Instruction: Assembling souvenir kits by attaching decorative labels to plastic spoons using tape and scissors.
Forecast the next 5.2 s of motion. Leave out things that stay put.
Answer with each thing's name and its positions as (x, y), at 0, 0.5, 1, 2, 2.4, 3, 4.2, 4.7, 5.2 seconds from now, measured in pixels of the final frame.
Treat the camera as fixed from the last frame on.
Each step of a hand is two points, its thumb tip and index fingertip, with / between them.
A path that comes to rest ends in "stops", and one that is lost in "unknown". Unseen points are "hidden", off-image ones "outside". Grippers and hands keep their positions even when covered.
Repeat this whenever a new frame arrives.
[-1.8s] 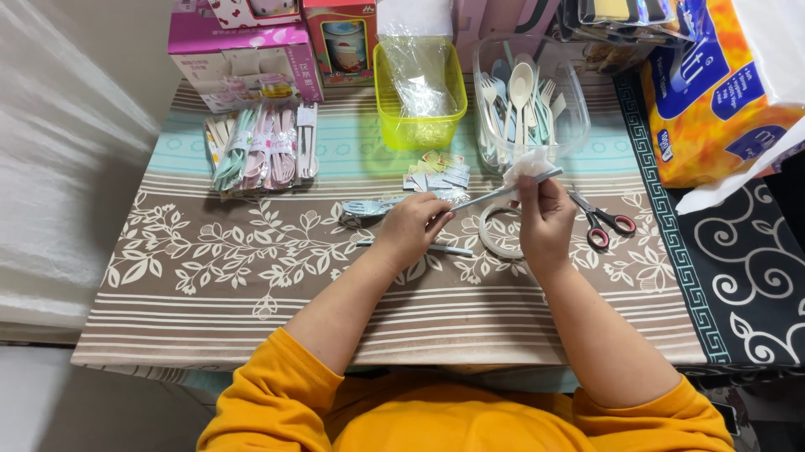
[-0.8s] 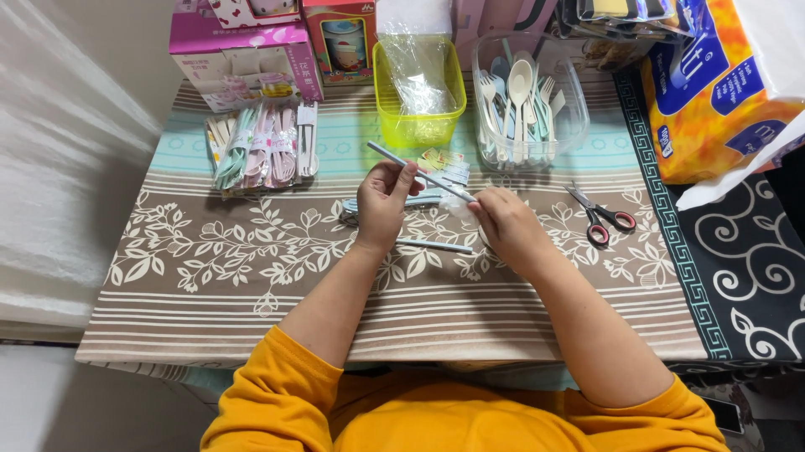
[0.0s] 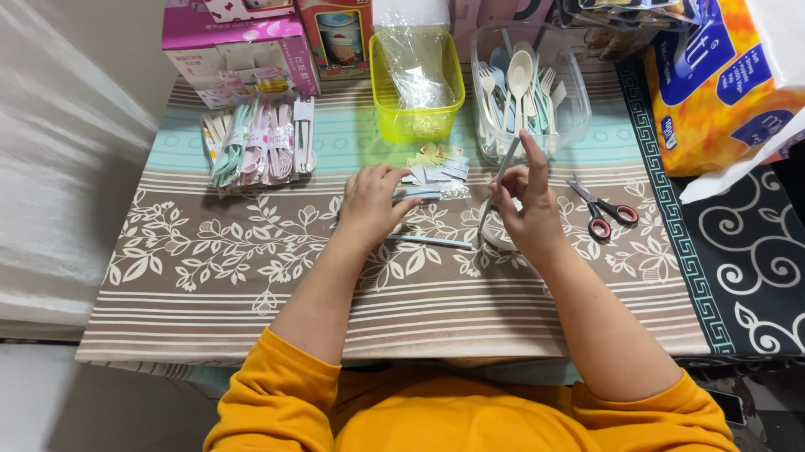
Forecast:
light blue chopstick: (498, 183) (558, 158) (530, 161) hidden hidden hidden hidden hidden hidden
light blue chopstick: (420, 240) (420, 240) (420, 240) (420, 240) (440, 228) (439, 187) (505, 168) (427, 183) (379, 162)
crumpled white tissue: (511, 213) (521, 209) (521, 209) (510, 202) (507, 194) (485, 199) (483, 174) (438, 219) (516, 175)
left hand: (415, 201)/(408, 175) (405, 204)/(401, 193) (426, 208)/(424, 193) (418, 207)/(418, 182) (435, 231)/(432, 230) (422, 191)/(425, 188) (456, 211)/(452, 221) (431, 176)/(433, 174) (369, 142)/(369, 159)
right hand: (501, 189)/(530, 137) (583, 150)/(623, 133) (577, 152)/(600, 145) (505, 179)/(509, 173) (507, 193)/(512, 192) (490, 190)/(492, 196) (490, 176)/(490, 182) (443, 203)/(439, 208) (518, 171)/(519, 162)

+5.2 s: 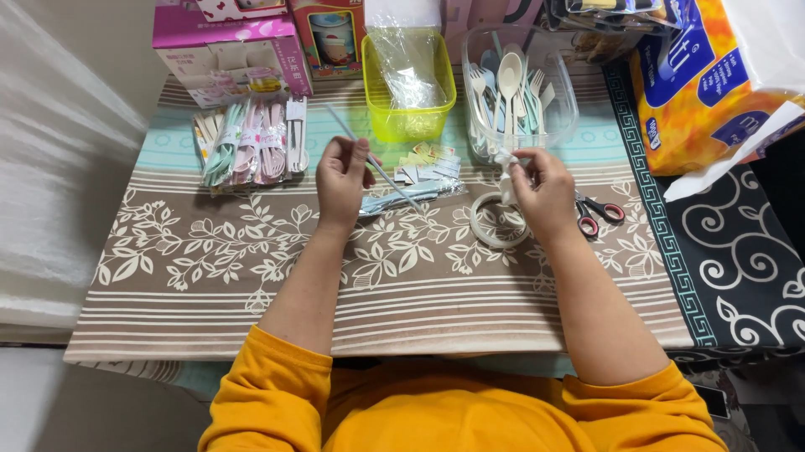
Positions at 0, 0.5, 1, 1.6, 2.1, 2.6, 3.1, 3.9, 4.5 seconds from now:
light blue chopstick: (374, 159) (467, 236) (534, 205) (548, 201) (538, 212) (531, 218) (541, 215) (557, 218) (579, 215)
crumpled white tissue: (508, 173) (521, 208) stops
blue cutlery set in clear sleeve: (405, 196) (405, 196) (399, 198) (404, 195) (407, 219) (421, 226) (430, 240) (438, 257) (439, 254)
left hand: (364, 140)/(364, 156) (475, 233)/(467, 235) (381, 203)/(377, 191) (405, 231)/(397, 212) (421, 242)/(413, 217) (435, 242)/(427, 226) (435, 254)/(429, 239) (432, 273)/(433, 255) (429, 270)/(431, 246)
right hand: (510, 169)/(511, 160) (482, 204)/(471, 210) (583, 206)/(563, 206) (603, 204)/(589, 204) (581, 211)/(572, 214) (563, 219)/(561, 219) (590, 216)/(584, 218) (625, 214)/(608, 217) (648, 217)/(630, 216)

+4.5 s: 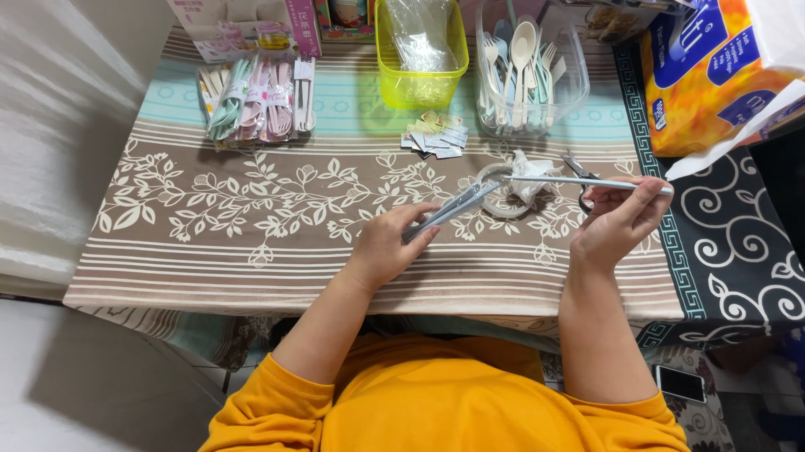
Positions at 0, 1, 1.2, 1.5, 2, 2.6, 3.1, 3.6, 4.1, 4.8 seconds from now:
light blue chopstick: (587, 182) (536, 125) (543, 103) (533, 129) (484, 152) (468, 163) hidden hidden hidden hidden
blue cutlery set in clear sleeve: (449, 211) (452, 200) (468, 176) (464, 172) (454, 169) (454, 173) (449, 174) (451, 175) (454, 169) (443, 165)
left hand: (436, 230)/(439, 208) (442, 211)/(455, 202) (464, 190)/(470, 178) (458, 181)/(463, 172) (444, 178)/(452, 164) (443, 182)/(449, 167) (439, 181)/(445, 166) (439, 182)/(448, 165) (429, 174)/(439, 175) (428, 178)/(429, 158)
right hand: (656, 184)/(637, 184) (587, 89)/(564, 106) (598, 54)/(574, 77) (588, 85)/(569, 104) (533, 103)/(515, 124) (509, 120)/(505, 125) (490, 158)/(492, 148) (489, 152)/(492, 146) (500, 141)/(502, 140) (493, 144)/(492, 140)

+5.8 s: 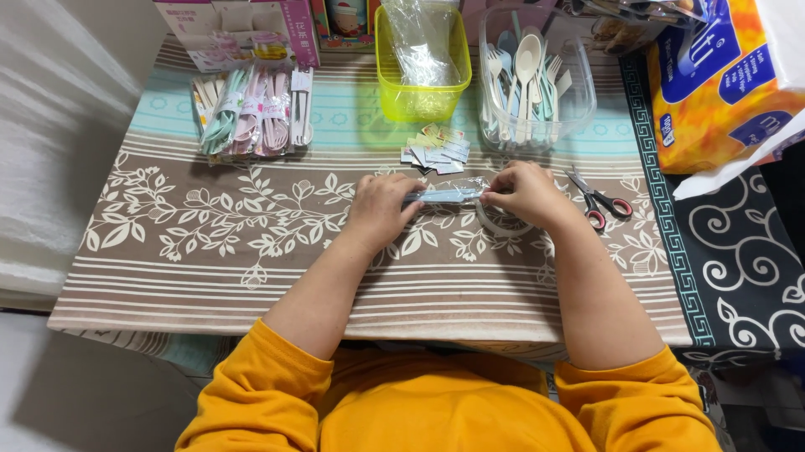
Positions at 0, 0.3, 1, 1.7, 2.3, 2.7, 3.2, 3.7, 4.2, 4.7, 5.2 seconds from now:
small printed paper label: hidden hidden hidden (457, 152) (454, 154) (449, 161) (439, 165) (437, 178) (434, 174) (489, 177) (482, 176)
left hand: (422, 204)/(424, 188) (421, 205)/(423, 189) (411, 185)/(413, 178) (409, 180)/(410, 173) (402, 176)/(404, 169) (413, 179)/(412, 167) (424, 188)/(428, 162) (424, 182)/(425, 165) (416, 170)/(418, 164) (424, 203)/(419, 184) (419, 200)/(422, 182)
right hand: (482, 198)/(487, 198) (478, 192)/(483, 191) (480, 165)/(471, 160) (475, 173)/(471, 167) (467, 166)/(469, 160) (467, 154)/(468, 154) (449, 168)/(440, 164) (452, 165)/(440, 161) (449, 163)/(442, 173) (506, 163)/(505, 173) (499, 169)/(497, 179)

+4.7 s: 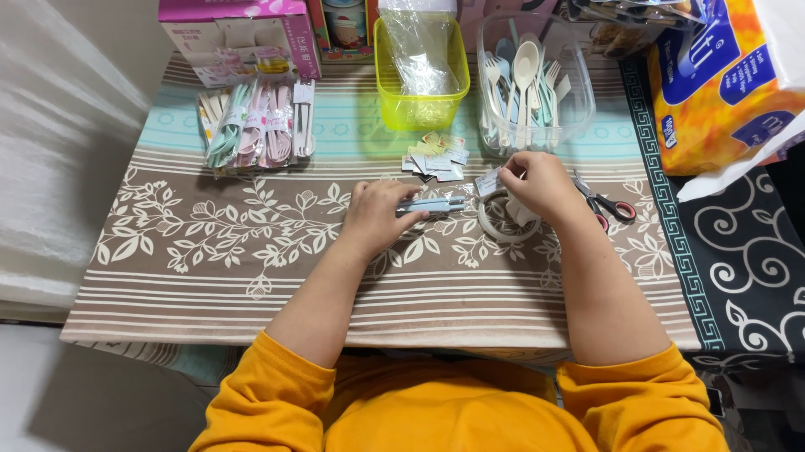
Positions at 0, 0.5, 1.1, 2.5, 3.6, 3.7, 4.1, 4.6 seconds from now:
blue cutlery set in clear sleeve: (421, 206) (426, 198) (423, 192) (420, 189) (418, 193) (419, 197) (421, 206) (422, 208)
small printed paper label: (488, 183) (481, 183) (461, 183) (439, 182) (428, 164) (428, 169) hidden hidden
left hand: (424, 211)/(419, 192) (420, 208)/(422, 190) (421, 200)/(422, 183) (422, 199)/(423, 177) (427, 180)/(426, 160) (432, 190)/(425, 164) (429, 189)/(428, 173) (427, 188)/(424, 175)
right hand: (505, 170)/(504, 179) (498, 175)/(496, 185) (476, 177)/(472, 181) (457, 188)/(455, 174) (440, 170)/(443, 154) (439, 170)/(440, 158) (438, 176)/(446, 167) (449, 166)/(442, 165)

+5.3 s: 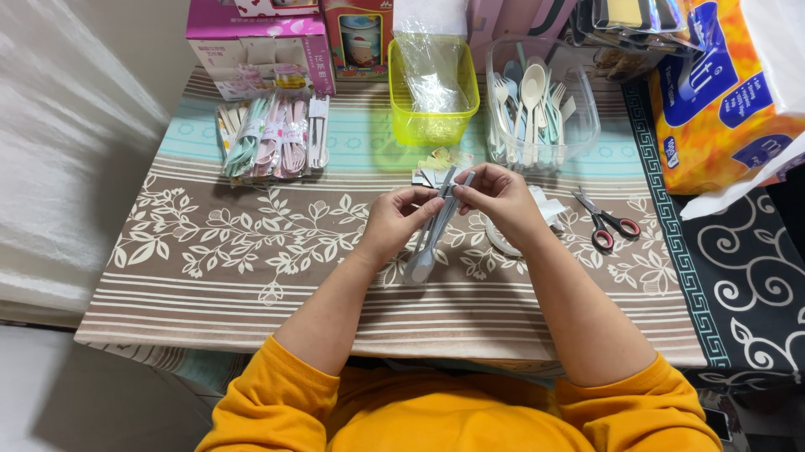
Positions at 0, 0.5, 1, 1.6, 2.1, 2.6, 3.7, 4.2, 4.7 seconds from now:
crumpled white tissue: (547, 207) (547, 207) (547, 207) (539, 212) (585, 196) stops
blue cutlery set in clear sleeve: (435, 226) (421, 243) (425, 257) (432, 255) stops
white tape roll: (513, 232) (513, 232) (513, 232) (513, 232) (517, 229) (533, 243) (497, 275) (507, 272) (511, 287)
left hand: (442, 201)/(441, 192) (436, 198)/(436, 191) (450, 234)/(449, 201) (420, 198)/(424, 191) (420, 196)/(424, 188) (468, 239)/(468, 201) (474, 286)/(480, 273) (482, 285)/(493, 277) (497, 296)/(505, 286)
right hand: (456, 190)/(455, 181) (455, 194)/(452, 189) (469, 215)/(471, 207) (523, 225)/(536, 195) (505, 222)/(510, 221) (553, 264)/(541, 254) (528, 296)/(502, 309) (539, 291)/(522, 306) (523, 303)/(506, 318)

